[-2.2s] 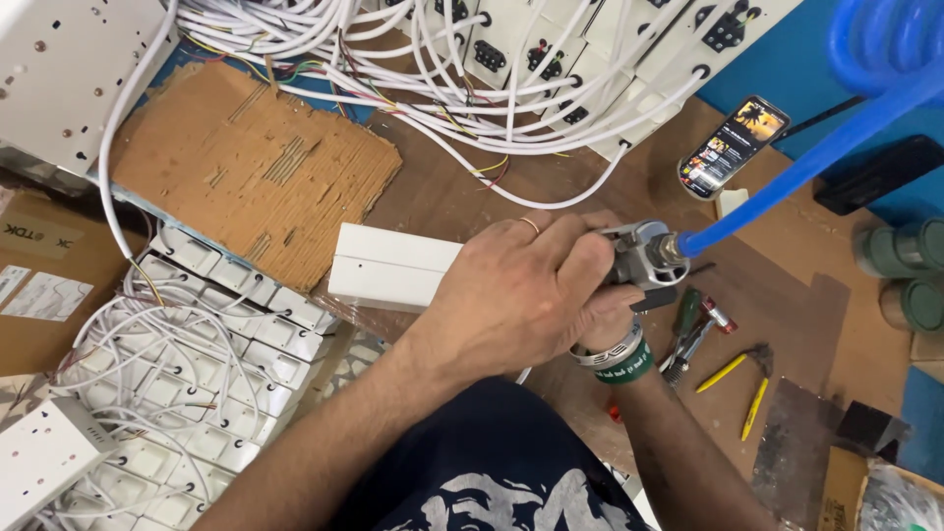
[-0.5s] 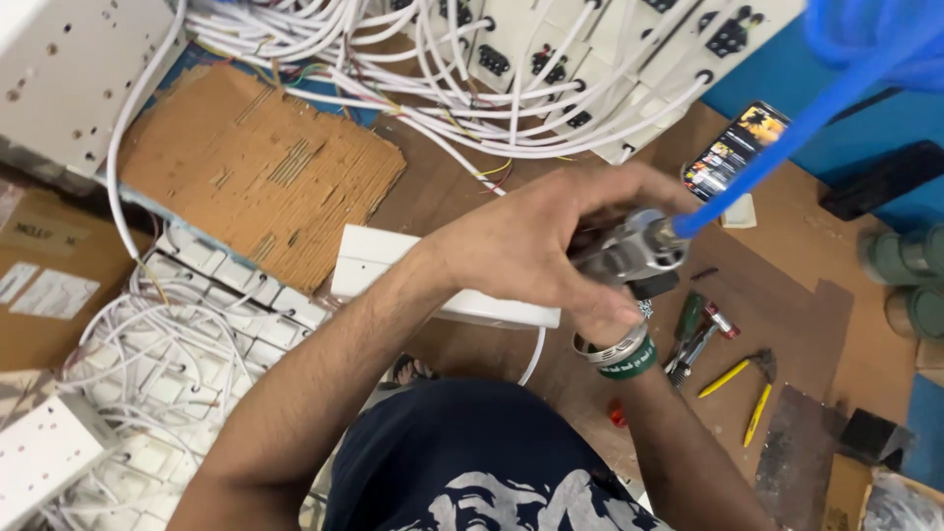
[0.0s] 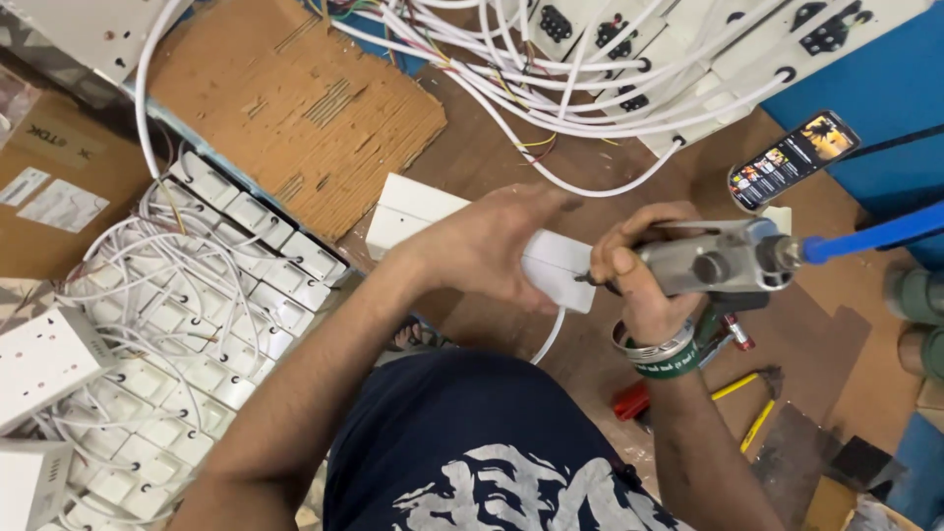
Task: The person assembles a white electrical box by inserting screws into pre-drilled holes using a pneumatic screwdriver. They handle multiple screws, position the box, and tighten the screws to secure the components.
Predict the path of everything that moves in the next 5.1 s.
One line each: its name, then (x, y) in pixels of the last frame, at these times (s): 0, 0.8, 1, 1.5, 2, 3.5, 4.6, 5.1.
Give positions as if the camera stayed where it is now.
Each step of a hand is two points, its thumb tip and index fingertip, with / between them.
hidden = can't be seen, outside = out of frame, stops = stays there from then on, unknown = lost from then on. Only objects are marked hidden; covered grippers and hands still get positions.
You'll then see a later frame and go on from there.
silver pneumatic screwdriver: (693, 263) (682, 249) (768, 263) (825, 389) (812, 429) (743, 355) (555, 205) (535, 215)
left hand: (546, 313)/(573, 209) (541, 294)/(546, 231) (547, 297)/(546, 225) (553, 242)/(545, 236) (615, 292)/(611, 292) (464, 333)/(488, 324) (353, 166)/(378, 154) (491, 249)/(548, 222)
right hand: (618, 251)/(634, 234) (609, 227)/(627, 213) (713, 235)/(743, 199) (806, 361)/(806, 348) (799, 402)/(790, 393) (727, 339)/(717, 293) (502, 181)/(513, 162) (498, 254)/(541, 200)

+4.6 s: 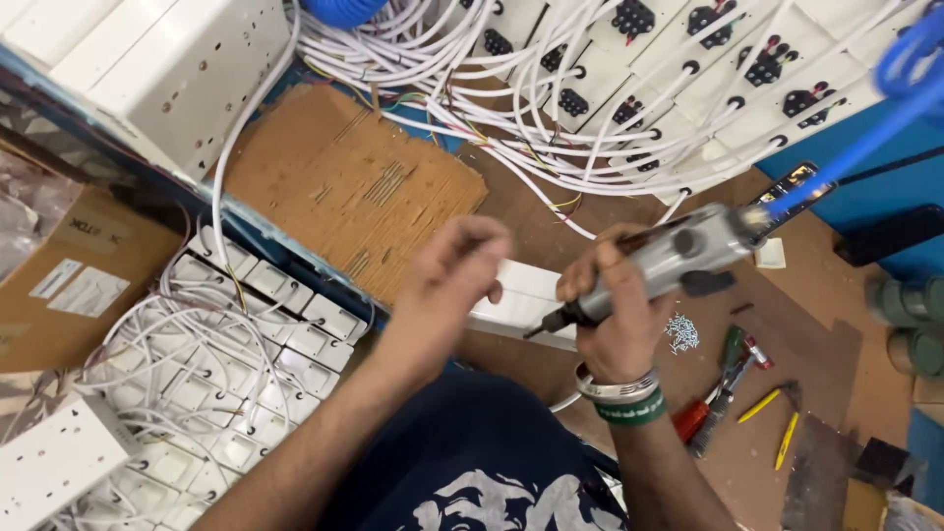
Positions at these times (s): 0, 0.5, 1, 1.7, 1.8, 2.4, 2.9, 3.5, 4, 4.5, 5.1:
silver pneumatic screwdriver: (656, 268) (628, 276) (697, 272) (702, 249) (698, 246) (701, 247) (702, 247) (685, 268) (677, 287) (659, 274) (727, 257)
left hand: (497, 251)/(508, 238) (618, 309)/(667, 285) (444, 224)/(453, 206) (422, 289)/(433, 262) (425, 293)/(435, 265) (428, 288)/(438, 260) (439, 280)/(456, 264) (665, 299)/(627, 270) (631, 310)/(620, 293) (641, 298)/(618, 283) (450, 297)/(461, 278)
right hand: (610, 252)/(611, 235) (581, 307)/(613, 259) (657, 270)/(657, 254) (660, 231)/(659, 201) (659, 228)/(658, 196) (650, 234)/(655, 230) (648, 232)/(649, 228) (637, 294)/(641, 282) (628, 303)/(639, 255) (605, 302)/(617, 272) (686, 243)/(693, 235)

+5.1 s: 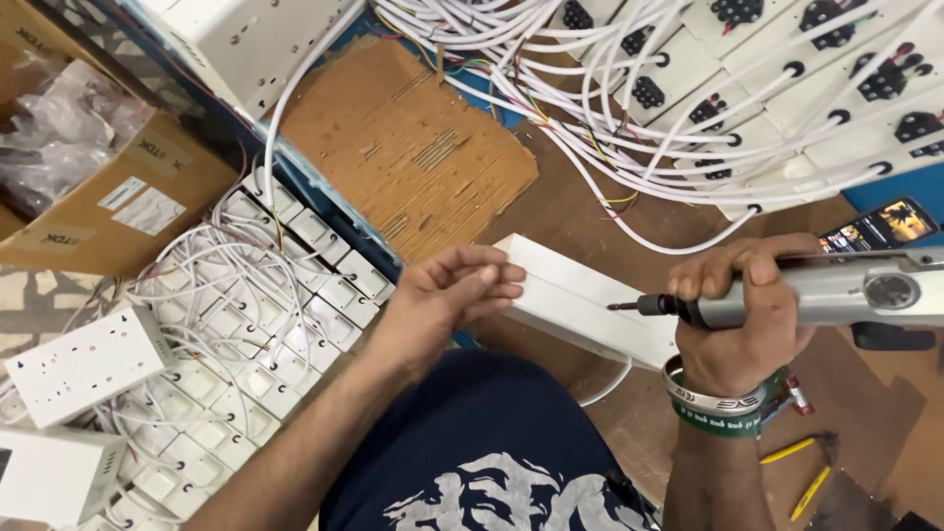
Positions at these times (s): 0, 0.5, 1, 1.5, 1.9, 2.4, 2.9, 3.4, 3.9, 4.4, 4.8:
silver pneumatic screwdriver: (804, 295) (766, 301) (731, 288) (724, 279) (761, 296) (721, 279) (710, 281) (710, 281) (714, 276) (760, 295) (766, 293)
left hand: (488, 276)/(503, 259) (741, 345)/(710, 291) (704, 338)/(781, 317) (705, 359)/(762, 308) (521, 238)/(534, 215) (702, 329)/(751, 305) (683, 319)/(752, 298) (709, 333)/(741, 299) (701, 323)/(754, 297) (619, 274)/(623, 242) (680, 296)/(702, 267)
right hand: (758, 270)/(768, 263) (678, 292)/(699, 266) (681, 307)/(706, 275) (671, 304)/(689, 271) (702, 271)/(702, 256) (635, 288)/(714, 243) (642, 287)/(702, 248) (649, 292)/(692, 259) (661, 289)/(687, 260) (707, 283)/(715, 271) (695, 272)/(728, 252)

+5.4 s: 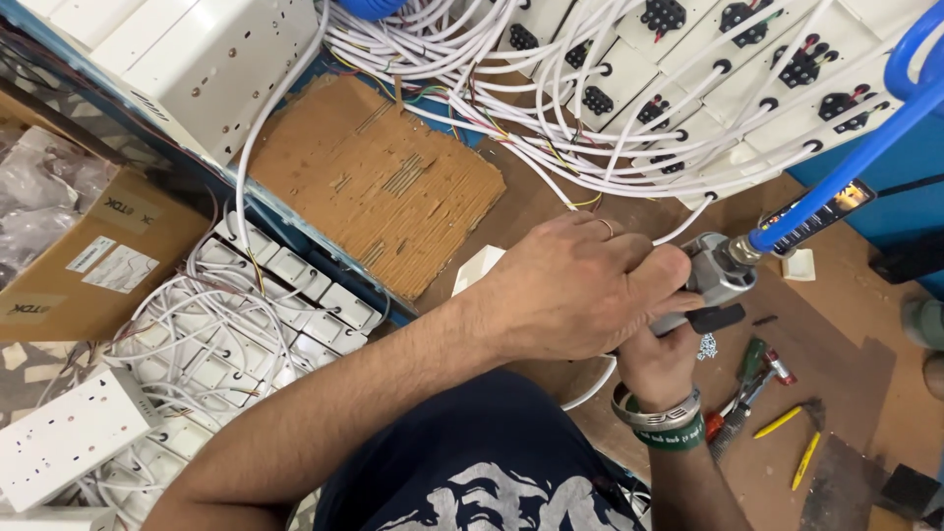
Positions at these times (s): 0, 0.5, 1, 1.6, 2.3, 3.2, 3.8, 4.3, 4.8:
silver pneumatic screwdriver: (693, 280) (690, 276) (694, 271) (687, 263) (677, 235) (677, 254) (702, 281) (670, 294) (598, 243)
small metal screw: hidden hidden hidden hidden hidden (497, 301) (504, 313) (499, 351) (496, 269)
left hand: (673, 300)/(646, 275) (683, 299)/(644, 271) (680, 291)/(646, 262) (672, 273)/(637, 256) (453, 280)/(456, 279) (482, 313)/(489, 295) (490, 328)/(497, 309) (498, 368)/(500, 313) (499, 280)/(482, 219)
right hand: (630, 311)/(646, 304) (627, 306)/(644, 292) (633, 301)/(643, 290) (633, 295)/(639, 286) (621, 217)/(632, 185) (639, 229)/(631, 181) (665, 263)/(649, 221) (627, 283)/(611, 251) (539, 234)/(544, 202)

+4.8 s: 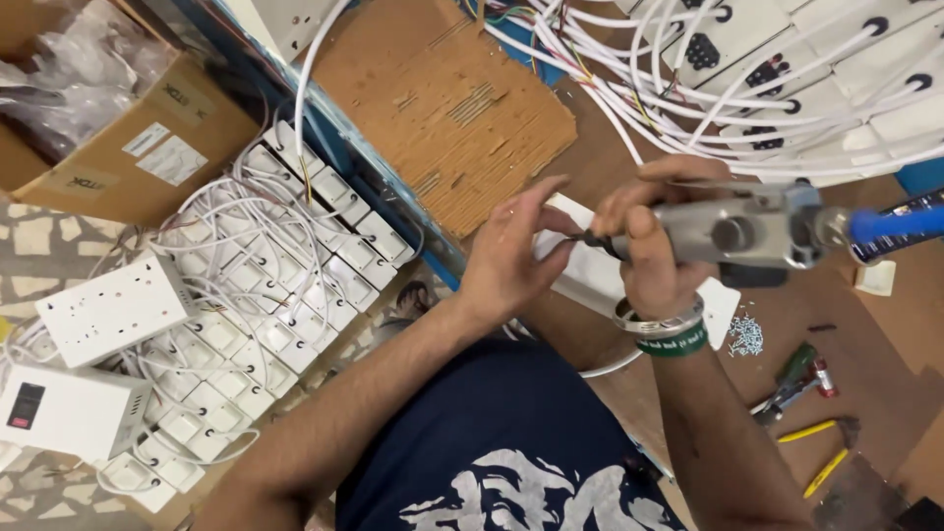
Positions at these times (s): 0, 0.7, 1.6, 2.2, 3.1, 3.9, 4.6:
long white electrical box: (617, 277) (617, 277) (603, 258) (607, 260) (601, 259) (604, 255) (634, 269)
silver pneumatic screwdriver: (708, 235) (720, 228) (696, 247) (686, 236) (680, 223) (674, 223) (686, 213)
small metal screw: (568, 236) (568, 228) (561, 219) (554, 223) (552, 222) (554, 222) hidden
left hand: (566, 248)/(568, 177) (564, 242)/(568, 170) (577, 285)/(587, 199) (580, 287)/(586, 200) (582, 281)/(586, 197) (582, 281)/(588, 197) (660, 238)/(628, 201)
right hand: (638, 209)/(653, 173) (664, 211)/(684, 169) (620, 222)/(639, 202) (607, 208)/(625, 196) (596, 201)/(622, 202) (595, 196)/(619, 188) (596, 202)/(627, 161)

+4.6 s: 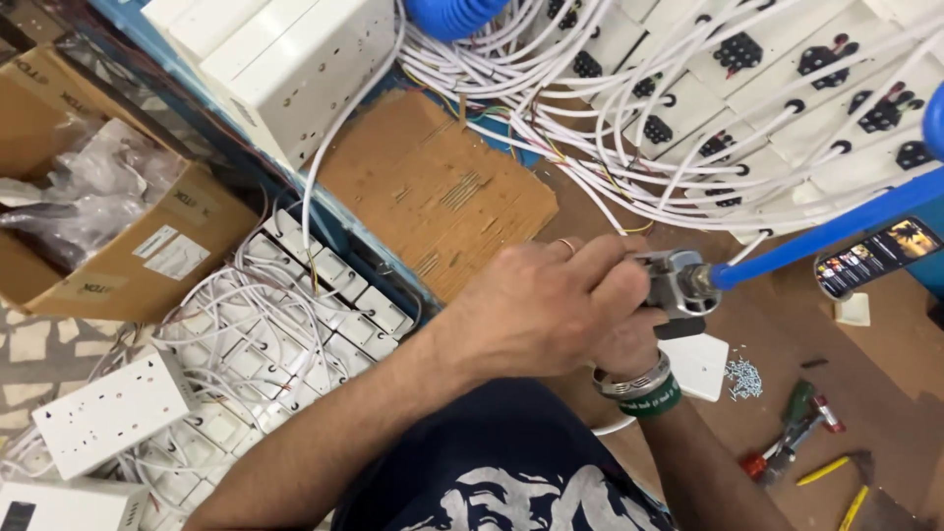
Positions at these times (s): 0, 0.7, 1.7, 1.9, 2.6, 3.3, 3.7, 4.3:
long white electrical box: (627, 342) (627, 342) (602, 329) (602, 329) (603, 342) (614, 341) (619, 338) (583, 366)
silver pneumatic screwdriver: (664, 283) (648, 287) (597, 289) (608, 289) (859, 411) outside (853, 463) (824, 492)
left hand: (646, 312)/(614, 283) (632, 327)/(614, 266) (551, 345)/(550, 262) (551, 342)/(549, 259) (527, 299)/(522, 275) (679, 404)/(690, 330) (585, 310)/(557, 266) (489, 311)/(487, 305)
right hand: (583, 277)/(603, 238) (574, 284)/(597, 245) (569, 273)/(582, 266) (573, 270)/(586, 252) (820, 388)/(812, 383) (868, 417)/(863, 391) (786, 455)/(835, 460) (704, 388)/(682, 391)

